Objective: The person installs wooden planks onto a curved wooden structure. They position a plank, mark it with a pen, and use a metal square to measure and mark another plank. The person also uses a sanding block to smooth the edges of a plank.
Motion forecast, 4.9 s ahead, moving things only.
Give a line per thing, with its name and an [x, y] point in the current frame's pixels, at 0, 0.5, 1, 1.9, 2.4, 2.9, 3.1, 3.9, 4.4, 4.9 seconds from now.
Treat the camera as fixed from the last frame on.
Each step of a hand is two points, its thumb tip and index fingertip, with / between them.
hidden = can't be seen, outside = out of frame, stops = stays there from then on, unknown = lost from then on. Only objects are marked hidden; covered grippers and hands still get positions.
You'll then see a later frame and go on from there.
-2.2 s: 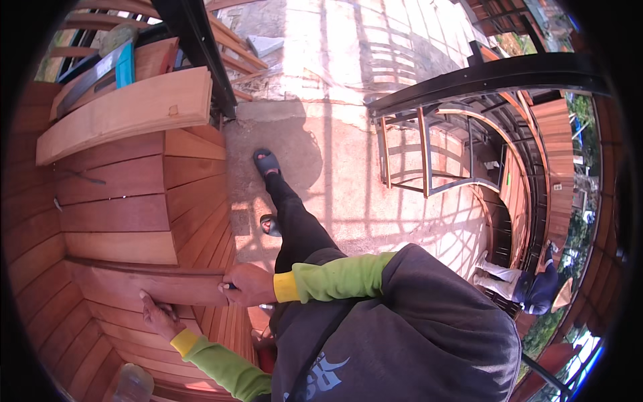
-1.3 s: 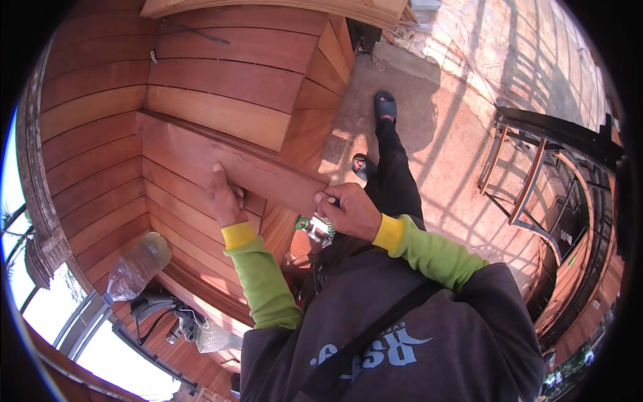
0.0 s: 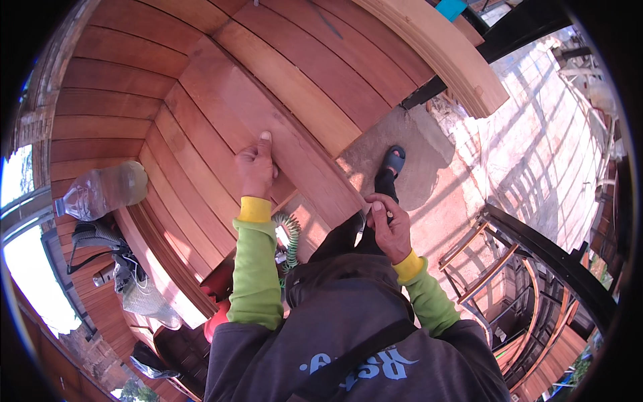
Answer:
reddish wooden plank: [271, 141] [257, 119] [273, 132] stops
blue pen: hidden hidden hidden hidden hidden hidden hidden hidden [308, 381] outside
left hand: [267, 132]/[277, 156] [283, 126]/[289, 149] [275, 206]/[293, 214] [427, 264]/[433, 250] [439, 278]/[443, 251] [440, 278]/[444, 255] [434, 278]/[439, 259] [392, 269]/[400, 267] [350, 367]/[350, 364] [372, 401]/[365, 390]
right hand: [374, 203]/[366, 203] [365, 199]/[366, 180] [416, 189]/[415, 188] [427, 286]/[423, 279] [424, 284]/[421, 277] [425, 289]/[424, 281] [423, 290]/[423, 281] [372, 270]/[376, 263] [302, 387]/[302, 380] outside

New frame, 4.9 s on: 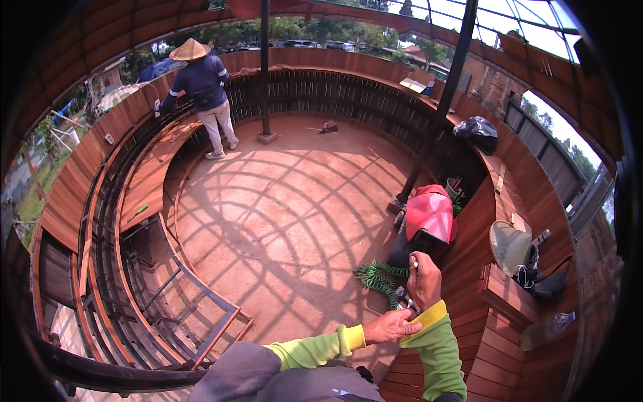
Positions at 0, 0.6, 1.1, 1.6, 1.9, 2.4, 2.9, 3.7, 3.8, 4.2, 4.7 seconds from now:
blue pen: [415, 264] hidden hidden hidden hidden hidden outside outside outside outside outside
left hand: [419, 325]/[421, 329] [377, 375]/[419, 372] [384, 392]/[430, 385] [394, 387]/[432, 386] [401, 381]/[436, 383] [400, 364]/[429, 369] [386, 348]/[382, 350] [429, 389]/[423, 389] [442, 393]/[436, 393] outside outside
right hand: [413, 261]/[413, 258] [298, 278]/[302, 259] [288, 264]/[294, 246] [311, 243]/[315, 225] [326, 230]/[331, 212] [392, 230]/[399, 216] [387, 399]/[380, 399] outside outside outside outside

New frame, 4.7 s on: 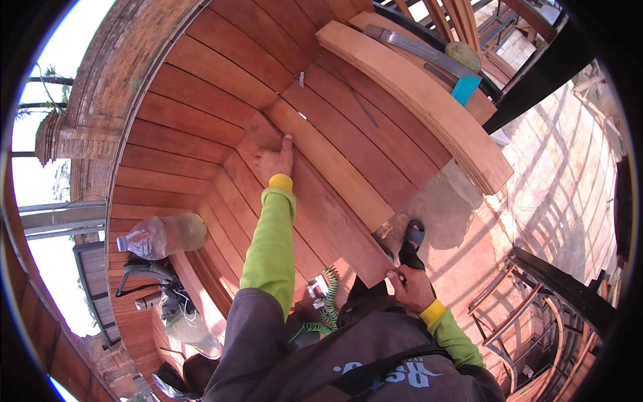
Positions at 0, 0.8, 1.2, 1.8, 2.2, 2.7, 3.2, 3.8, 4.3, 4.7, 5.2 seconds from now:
reddish wooden plank: [318, 201] [314, 209] [318, 219] [318, 212] [320, 214] [320, 213] [323, 215] [314, 209] [317, 206] [320, 206] [325, 209]
left hand: [289, 136]/[258, 153] [279, 134]/[250, 150] [277, 130]/[248, 148] [277, 127]/[248, 142] [277, 125]/[252, 137] [277, 127]/[242, 145] [279, 128]/[249, 142] [280, 132]/[252, 148] [281, 133]/[254, 149] [282, 132]/[256, 148] [272, 123]/[253, 143]
right hand: [389, 273]/[397, 277] [385, 278]/[388, 283] [385, 285]/[389, 287] [373, 293]/[392, 253] [369, 291]/[390, 253] [370, 292]/[390, 255] [382, 286]/[393, 263] [385, 283]/[392, 265] stops

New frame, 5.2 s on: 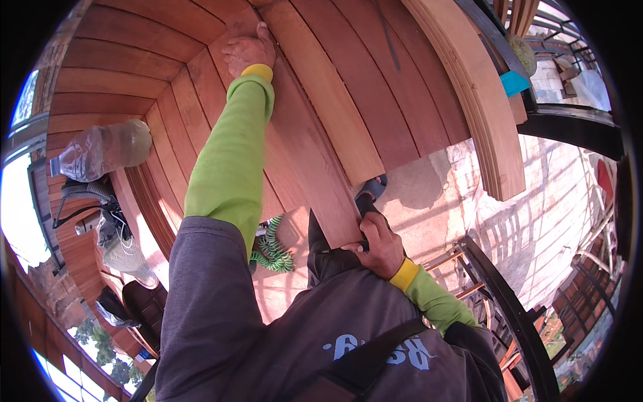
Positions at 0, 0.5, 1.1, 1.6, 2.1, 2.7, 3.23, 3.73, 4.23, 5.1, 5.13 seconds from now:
reddish wooden plank: [299, 141] [300, 144] [309, 145] [298, 149] [283, 147] [268, 140] [269, 145] [280, 138] [290, 130] [305, 129] [306, 131]
blue pen: hidden [394, 195] [314, 97] [345, 158] [375, 223] [334, 173] [365, 239] [311, 123] [284, 68] hidden hidden
left hand: [262, 25]/[231, 44] [256, 27]/[227, 46] [264, 27]/[233, 47] [255, 25]/[214, 46] [259, 23]/[220, 40] [255, 20]/[224, 29] [252, 19]/[228, 25] [248, 30]/[222, 49] [252, 34]/[234, 53] [257, 31]/[240, 49] [257, 31]/[239, 49]
right hand: [351, 245]/[362, 223] [385, 202]/[385, 183] [327, 108]/[326, 105] [341, 164]/[339, 157] [386, 242]/[387, 226] [343, 214]/[345, 197] [371, 262]/[373, 248] [320, 147]/[321, 138] [286, 72]/[291, 70] [277, 32]/[279, 32] [282, 41]/[284, 40]

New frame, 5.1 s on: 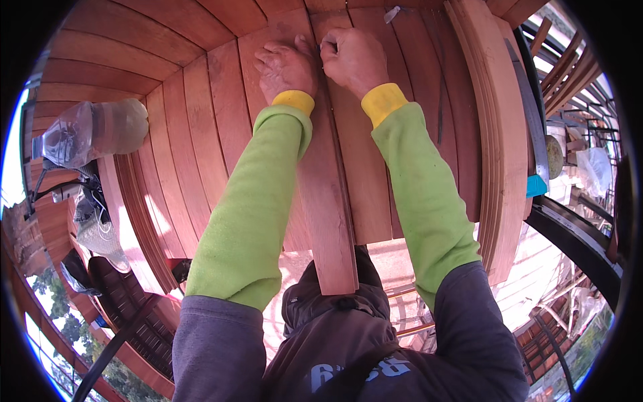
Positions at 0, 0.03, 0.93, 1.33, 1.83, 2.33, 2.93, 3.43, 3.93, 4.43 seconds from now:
reddish wooden plank: [321, 166] [322, 168] [297, 176] [312, 171] [313, 168] [295, 174] [287, 170] [306, 173] [302, 174] [286, 170]
blue pen: hidden hidden [357, 281] [357, 283] [357, 285] [357, 288] [356, 287] [368, 301] [379, 312] [387, 322]
left hand: [301, 40]/[274, 54] [300, 40]/[273, 53] [287, 29]/[251, 40] [295, 38]/[267, 50] [296, 42]/[267, 55] [290, 29]/[252, 40] [286, 27]/[247, 42] [297, 39]/[264, 52] [291, 37]/[257, 52] [289, 27]/[245, 38]
right hand: [326, 53]/[327, 52] [329, 66]/[330, 65] [363, 292]/[365, 285] [330, 111]/[334, 109] [312, 35]/[316, 31] [364, 303]/[365, 297] [361, 304]/[363, 292] [323, 95]/[330, 94] [325, 94]/[323, 88] [389, 330]/[391, 320]

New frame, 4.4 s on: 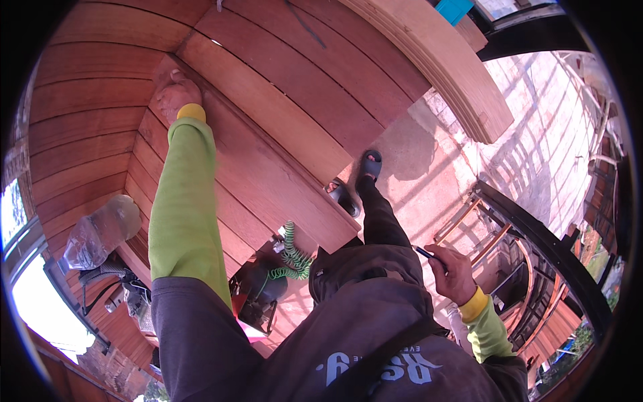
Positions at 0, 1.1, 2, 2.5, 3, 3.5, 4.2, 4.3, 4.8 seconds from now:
reddish wooden plank: [259, 169] [228, 198] [180, 262] stops
tapered reddish wooden plank: hidden [266, 136] [207, 253] [225, 282] [228, 320] [254, 276] [272, 136] [276, 133] [286, 136]
blue pen: [425, 253] [380, 207] [331, 280] [341, 359] [366, 180] [365, 168] [369, 157] [366, 155] [359, 160]
left hand: [178, 68]/[160, 98] [177, 136]/[155, 150] [284, 230]/[232, 230] [244, 284]/[209, 288] [218, 355]/[202, 337] [206, 322]/[203, 300] [331, 223]/[339, 216] [357, 220]/[363, 216] [362, 214]/[363, 204]
right hand: [432, 261]/[428, 249] [362, 209]/[360, 204] [307, 291]/[323, 298] [330, 379]/[339, 361] [331, 188]/[313, 175] [352, 194]/[359, 171] [350, 162]/[365, 168] [348, 161]/[360, 168] [342, 160]/[350, 174]

